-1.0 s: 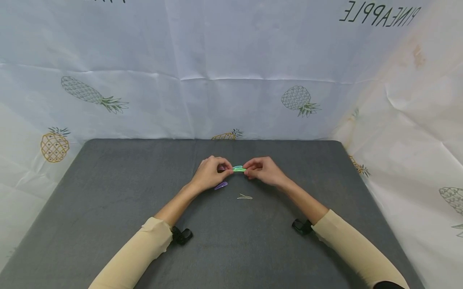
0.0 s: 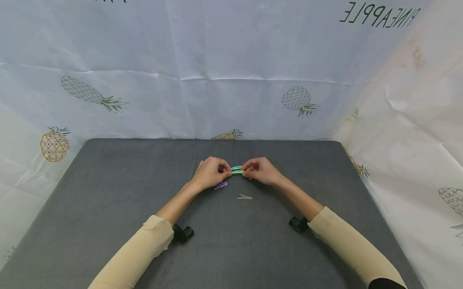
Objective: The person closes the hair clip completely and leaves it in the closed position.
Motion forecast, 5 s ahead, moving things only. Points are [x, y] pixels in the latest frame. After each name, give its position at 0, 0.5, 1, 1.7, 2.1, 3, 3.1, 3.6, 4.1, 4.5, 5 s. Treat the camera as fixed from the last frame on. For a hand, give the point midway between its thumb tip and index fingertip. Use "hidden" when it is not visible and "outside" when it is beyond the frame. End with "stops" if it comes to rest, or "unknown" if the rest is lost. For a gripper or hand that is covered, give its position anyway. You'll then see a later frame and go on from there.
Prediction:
left hand: [231, 175] [230, 175] [230, 175] [229, 176] [230, 176] [232, 178] [233, 179] [238, 189] [239, 197] stops
right hand: [242, 174] [242, 174] [242, 174] [242, 174] [242, 174] [243, 176] [244, 177] [246, 186] [249, 194] [250, 196] [251, 199]

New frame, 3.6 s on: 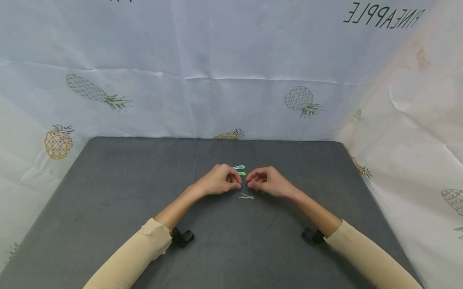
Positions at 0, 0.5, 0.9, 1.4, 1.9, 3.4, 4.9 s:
cream snap hair clip: [247, 197] [247, 197] [246, 197] [247, 197] [247, 197] [245, 181] [241, 177]
left hand: [240, 188] [241, 196] [242, 197] [241, 198] [241, 199] [239, 181] [234, 180]
right hand: [248, 185] [251, 193] [252, 196] [253, 199] [252, 200] [250, 183] [246, 178]

